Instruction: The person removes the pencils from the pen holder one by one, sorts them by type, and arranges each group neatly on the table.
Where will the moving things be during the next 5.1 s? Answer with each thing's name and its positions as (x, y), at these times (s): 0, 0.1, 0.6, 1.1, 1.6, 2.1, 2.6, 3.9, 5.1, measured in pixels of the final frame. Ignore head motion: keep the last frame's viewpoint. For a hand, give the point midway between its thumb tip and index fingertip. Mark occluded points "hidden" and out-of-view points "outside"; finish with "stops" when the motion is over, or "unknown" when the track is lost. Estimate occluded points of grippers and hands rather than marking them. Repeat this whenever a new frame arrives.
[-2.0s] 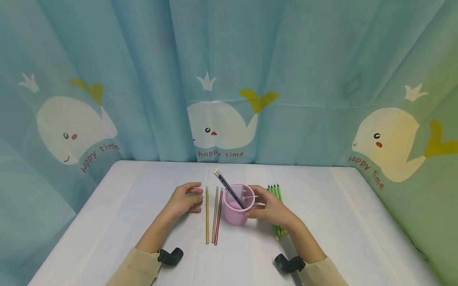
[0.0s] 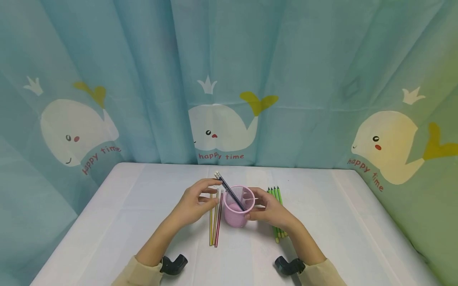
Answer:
dark blue and silver striped pencil: (230, 194) (230, 194) (229, 194) (226, 192) (220, 187) (214, 183) (209, 179) (199, 184) (196, 189)
left hand: (220, 192) (221, 192) (221, 192) (217, 187) (211, 180) (204, 175) (198, 171) (197, 172) (190, 170)

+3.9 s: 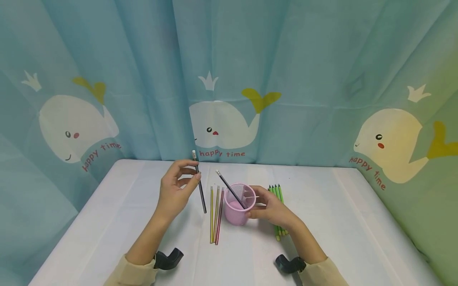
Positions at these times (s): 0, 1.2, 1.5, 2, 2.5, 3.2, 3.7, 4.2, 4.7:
dark blue and silver striped pencil: (200, 182) (197, 188) (196, 190) (198, 197) (201, 204) (202, 209) (204, 209) (208, 212) (208, 212)
left hand: (198, 170) (191, 168) (191, 171) (195, 177) (199, 183) (200, 188) (200, 189) (200, 187) (209, 184)

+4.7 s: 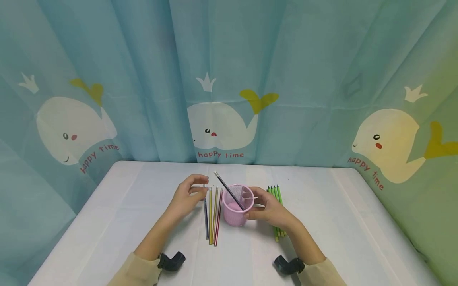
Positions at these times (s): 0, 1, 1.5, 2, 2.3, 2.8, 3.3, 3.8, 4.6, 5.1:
dark navy pencil: (230, 193) (231, 193) (227, 190) (224, 187) (222, 184) (219, 182) (212, 179) (206, 181) (198, 183) (197, 193)
left hand: (207, 185) (224, 195) (224, 192) (222, 189) (221, 187) (218, 183) (209, 177) (200, 177) (192, 170) (193, 177)

